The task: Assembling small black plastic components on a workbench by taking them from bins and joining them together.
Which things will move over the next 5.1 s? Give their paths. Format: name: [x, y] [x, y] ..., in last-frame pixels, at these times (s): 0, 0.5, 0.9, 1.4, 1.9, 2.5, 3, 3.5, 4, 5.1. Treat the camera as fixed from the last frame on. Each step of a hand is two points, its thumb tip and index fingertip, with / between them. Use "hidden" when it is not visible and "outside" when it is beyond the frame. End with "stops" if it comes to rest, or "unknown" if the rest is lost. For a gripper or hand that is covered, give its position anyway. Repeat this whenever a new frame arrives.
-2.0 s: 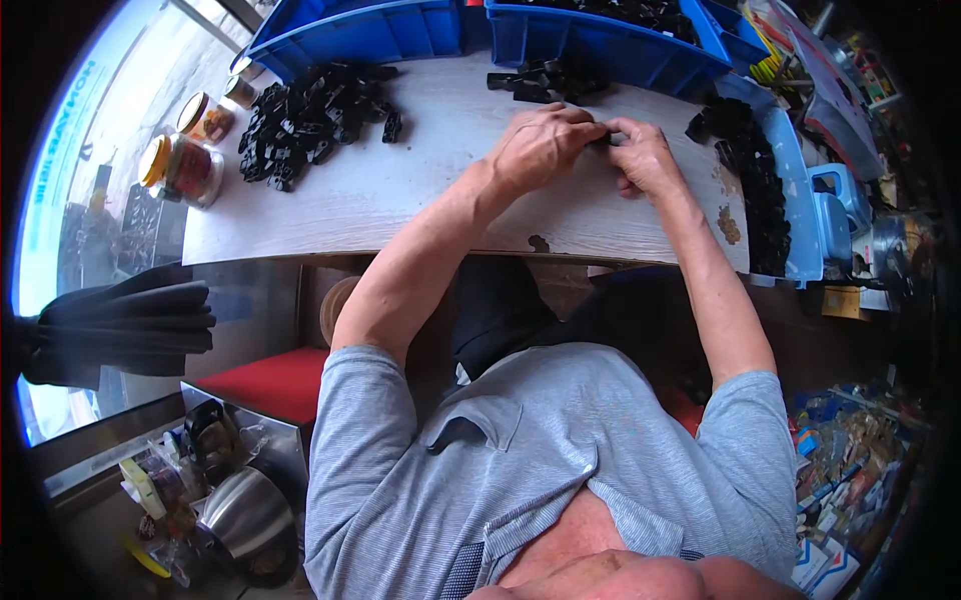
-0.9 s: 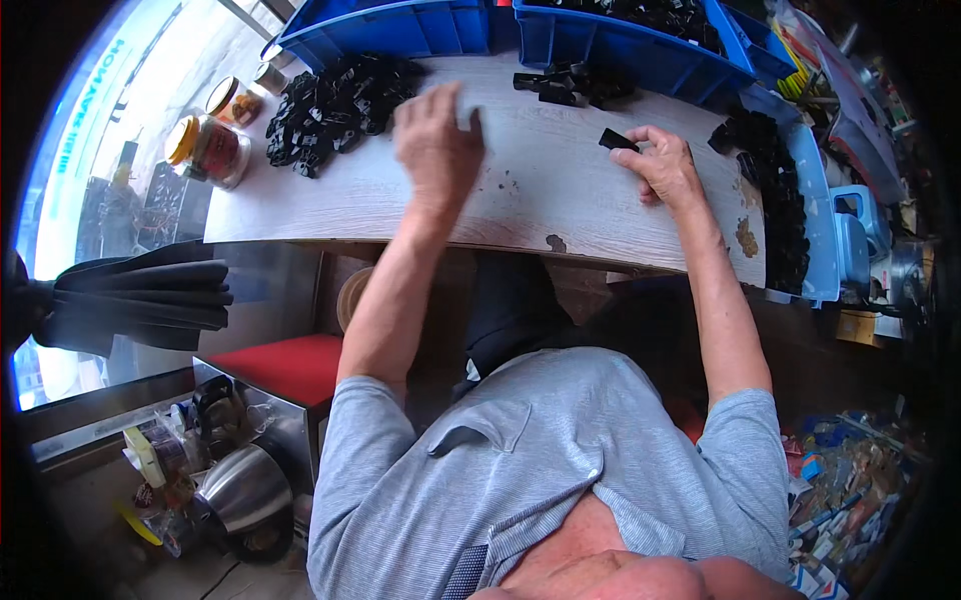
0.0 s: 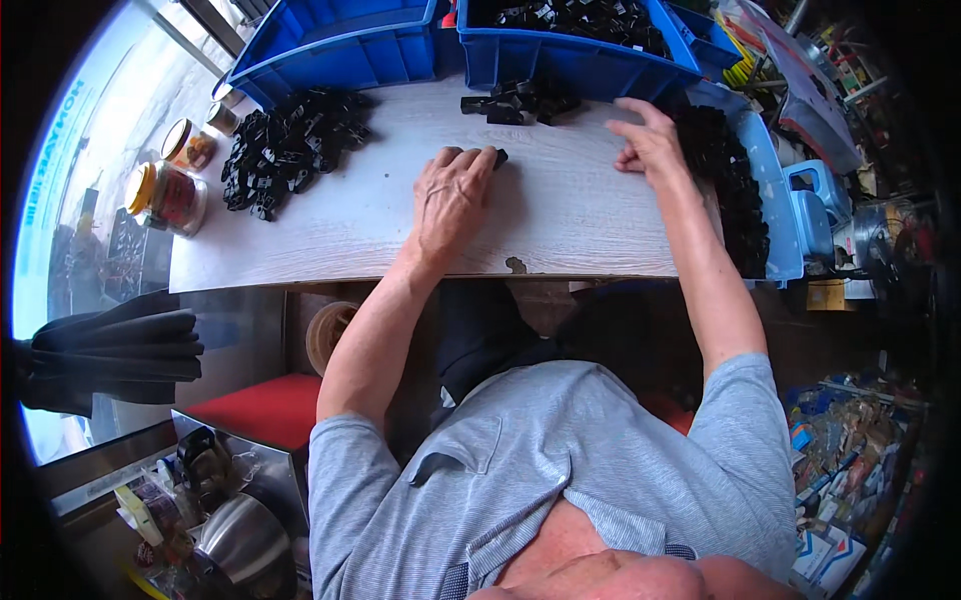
black plastic insert: [497, 157] [497, 156] [500, 159] [565, 161] hidden hidden hidden hidden hidden hidden
black plastic housing: hidden [569, 111] [570, 124] [581, 160] [587, 166] [569, 158] hidden hidden hidden hidden
black plastic insert: hidden hidden hidden hidden hidden hidden [429, 142] [475, 146] [459, 141] [569, 169]
black plastic housing: hidden hidden hidden [546, 120] [546, 120] [546, 120] [546, 120] [546, 120] [567, 131] [581, 166]
left hand: [478, 181]/[489, 151] [481, 175]/[489, 147] [486, 175]/[492, 149] [543, 167]/[557, 145] [556, 178]/[580, 153] [467, 147]/[484, 122] [414, 151]/[423, 134] [458, 163]/[469, 140] [454, 151]/[457, 132] [552, 169]/[574, 153]
right hand: [611, 119]/[618, 102] [576, 113]/[578, 106] [569, 135]/[583, 121] [576, 174]/[572, 158] [578, 178]/[570, 163] [573, 170]/[580, 158] [670, 124]/[676, 126] [551, 128]/[563, 105] [561, 138]/[576, 121] [567, 179]/[563, 163]

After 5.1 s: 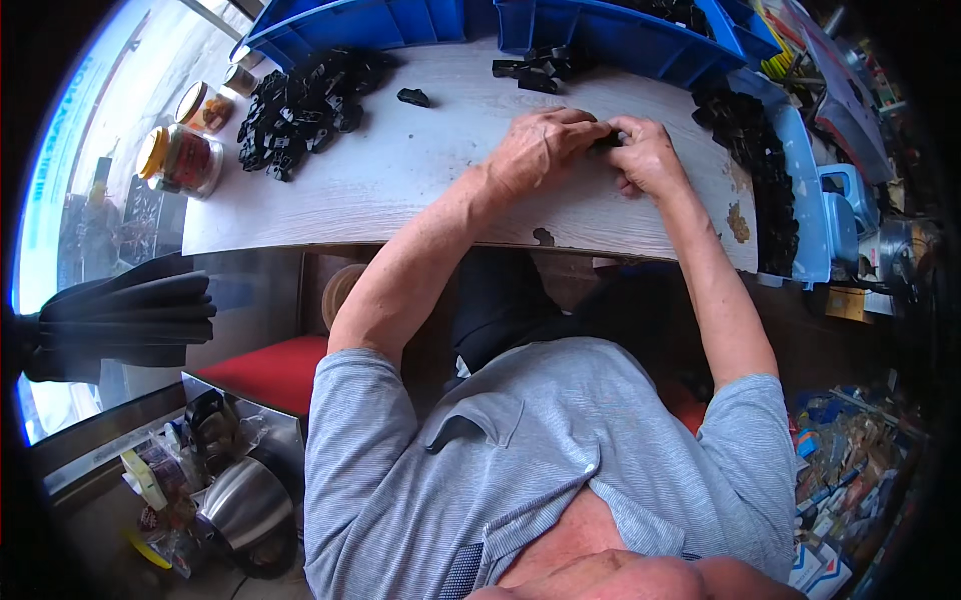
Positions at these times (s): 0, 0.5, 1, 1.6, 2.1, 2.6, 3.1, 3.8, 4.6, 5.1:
black plastic housing: [614, 139] [612, 142] [607, 139] [655, 110] hidden hidden hidden hidden hidden hidden
black plastic insert: [414, 97] [414, 97] [414, 97] [444, 97] [436, 110] [427, 123] [449, 120] [472, 122] [512, 119] [523, 128]
black plastic housing: [538, 82] [538, 82] [538, 82] [538, 82] [538, 82] [534, 81] [541, 111] [522, 106] [523, 134] [537, 127]
left hand: [583, 140]/[607, 125] [579, 154]/[612, 131] [571, 151]/[596, 122] [434, 110]/[439, 90] [422, 121]/[423, 95] [417, 136]/[420, 113] [438, 126]/[435, 114] [466, 134]/[467, 113] [504, 129]/[512, 108] [509, 134]/[525, 114]
right hand: [598, 152]/[594, 135] [603, 157]/[597, 139] [598, 149]/[594, 134] [654, 117]/[659, 117] [625, 105]/[633, 98] [541, 93]/[552, 79] [550, 111]/[563, 106] [534, 111]/[548, 107] [535, 128]/[537, 116] [537, 137]/[534, 121]

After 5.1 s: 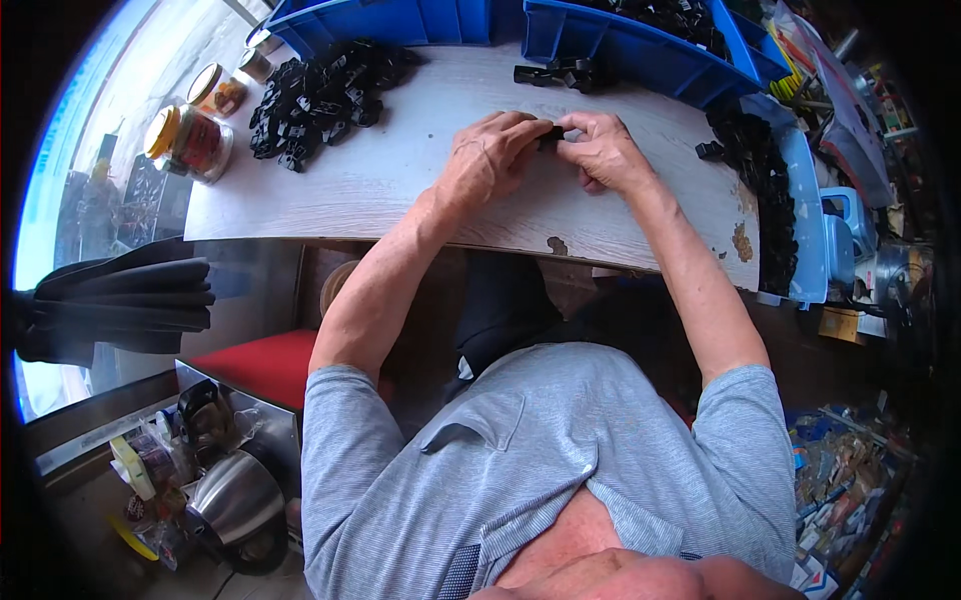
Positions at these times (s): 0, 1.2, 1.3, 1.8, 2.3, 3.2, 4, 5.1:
black plastic housing: [530, 75] [530, 75] [530, 75] [530, 75] [534, 73] [567, 127] [572, 127] [574, 135]
black plastic insert: hidden hidden hidden hidden hidden hidden [392, 96] [480, 121]
left hand: [530, 140]/[547, 122] [522, 134]/[547, 118] [523, 133]/[549, 117] [524, 155]/[552, 131] [523, 90]/[532, 71] [553, 143]/[557, 131] [407, 125]/[411, 101] [471, 134]/[486, 118]
right hand: [557, 146]/[553, 129] [559, 148]/[552, 127] [560, 148]/[552, 127] [555, 153]/[548, 133] [578, 136]/[586, 128] [717, 133]/[718, 133] [573, 140]/[582, 120] [576, 148]/[586, 137]

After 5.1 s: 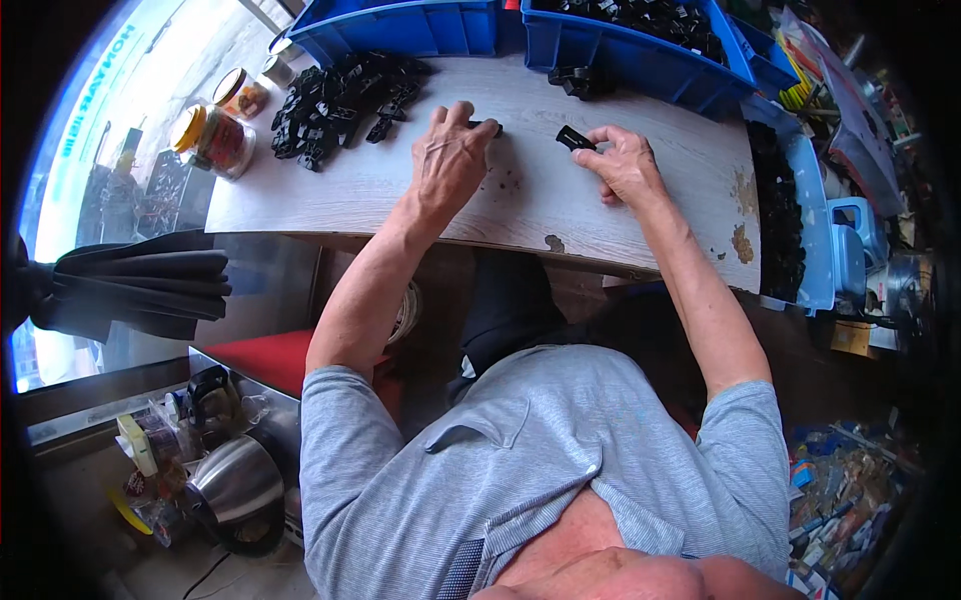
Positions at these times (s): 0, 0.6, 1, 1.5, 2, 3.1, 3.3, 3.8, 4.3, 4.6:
black plastic insert: [486, 127] [494, 118] [538, 125] [569, 149] [569, 152] hidden hidden hidden hidden hidden
black plastic insert: [378, 130] [378, 130] [378, 130] [378, 130] [378, 130] hidden hidden [471, 133] [482, 135] [488, 136]
left hand: [478, 141]/[491, 125] [494, 146]/[498, 128] [521, 141]/[532, 120] [551, 148]/[572, 135] [549, 152]/[579, 138] [427, 122]/[429, 99] [394, 138]/[396, 118] [471, 157]/[486, 131] [479, 150]/[489, 132] [475, 164]/[505, 139]
right hand: [578, 154]/[588, 143] [575, 156]/[584, 145] [576, 163]/[580, 144] [584, 166]/[581, 148] [583, 165]/[579, 144] [577, 158]/[586, 147] [576, 156]/[586, 145] [711, 123]/[717, 125] [605, 98]/[618, 71] [591, 91]/[600, 67]

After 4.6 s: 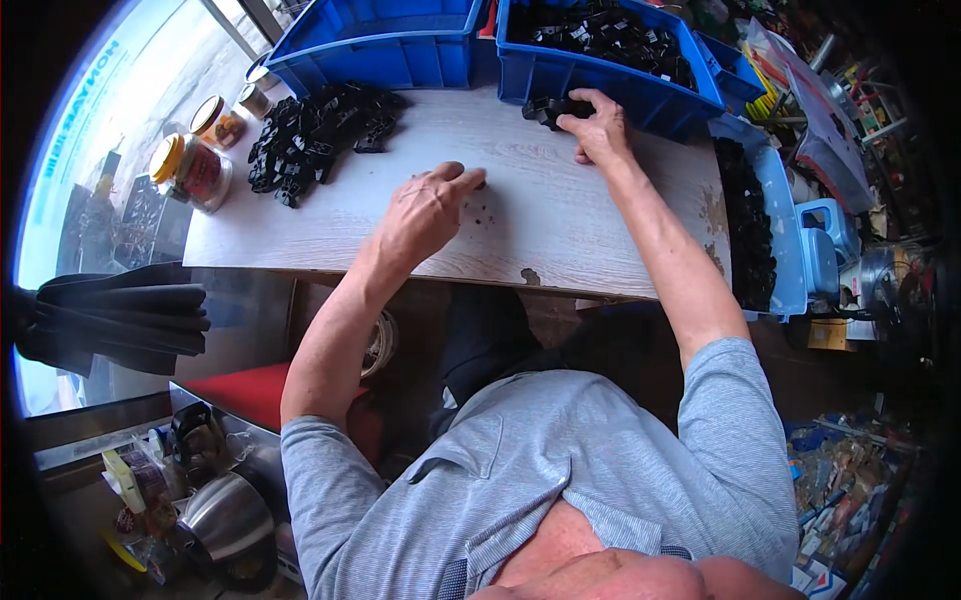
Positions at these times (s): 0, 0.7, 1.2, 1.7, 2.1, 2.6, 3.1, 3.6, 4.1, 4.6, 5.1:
black plastic insert: [459, 171] [473, 172] [471, 172] [471, 172] [471, 172] [471, 172] [484, 177] [498, 181] [540, 189] hidden hidden
black plastic housing: [578, 109] [579, 134] [578, 158] [575, 157] [578, 163] [573, 166] [556, 188] [551, 184] [556, 184] [566, 188] [583, 172]
left hand: [447, 199]/[475, 173] [466, 188]/[466, 172] [558, 179]/[546, 152] [567, 176]/[568, 144] [551, 173]/[552, 145] [569, 174]/[567, 160] [479, 185]/[512, 155] [478, 188]/[493, 161] [521, 192]/[539, 171] [532, 203]/[565, 180] [377, 152]/[378, 123]
right hand: [558, 120]/[567, 95] [583, 130]/[588, 126] [584, 155]/[583, 154] [577, 161]/[572, 163] [580, 159]/[572, 158] [574, 177]/[571, 161] [556, 198]/[558, 184] [547, 193]/[556, 181] [551, 199]/[552, 181] [559, 200]/[554, 186] [585, 182]/[593, 173]

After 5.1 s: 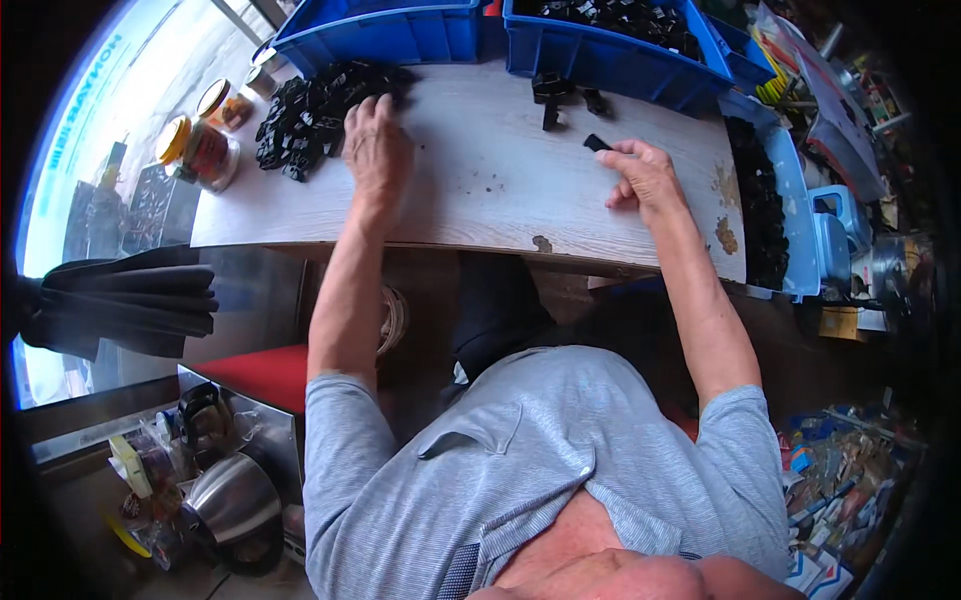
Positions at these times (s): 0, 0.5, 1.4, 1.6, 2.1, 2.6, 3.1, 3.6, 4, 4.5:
black plastic housing: [596, 102] [596, 102] [586, 152] [595, 156] [593, 159] [607, 137] hidden hidden hidden hidden
black plastic housing: [551, 115] [551, 115] [551, 115] [551, 115] [551, 115] [551, 115] [551, 115] [549, 112] [558, 138] [548, 140]
black plastic insert: hidden [447, 116] [573, 145] [581, 157] hidden hidden hidden hidden hidden hidden
black plastic insert: hidden [364, 174] [364, 174] [364, 174] [364, 174] [373, 172] [473, 157] [480, 155] [479, 152] [515, 137]
left hand: [390, 123]/[391, 96] [437, 121]/[436, 112] [552, 146]/[566, 129] [565, 154]/[583, 140] [568, 174]/[594, 146] [374, 181]/[364, 174] [469, 174]/[471, 158] [477, 171]/[479, 152] [480, 171]/[481, 148] [509, 152]/[514, 132]
right hand: [600, 153]/[608, 146] [642, 119]/[653, 123] [585, 164]/[587, 151] [588, 169]/[584, 153] [590, 171]/[584, 156] [611, 144]/[618, 141] [641, 116]/[650, 123] [547, 118]/[560, 116] [565, 136]/[570, 123] [555, 142]/[559, 135]

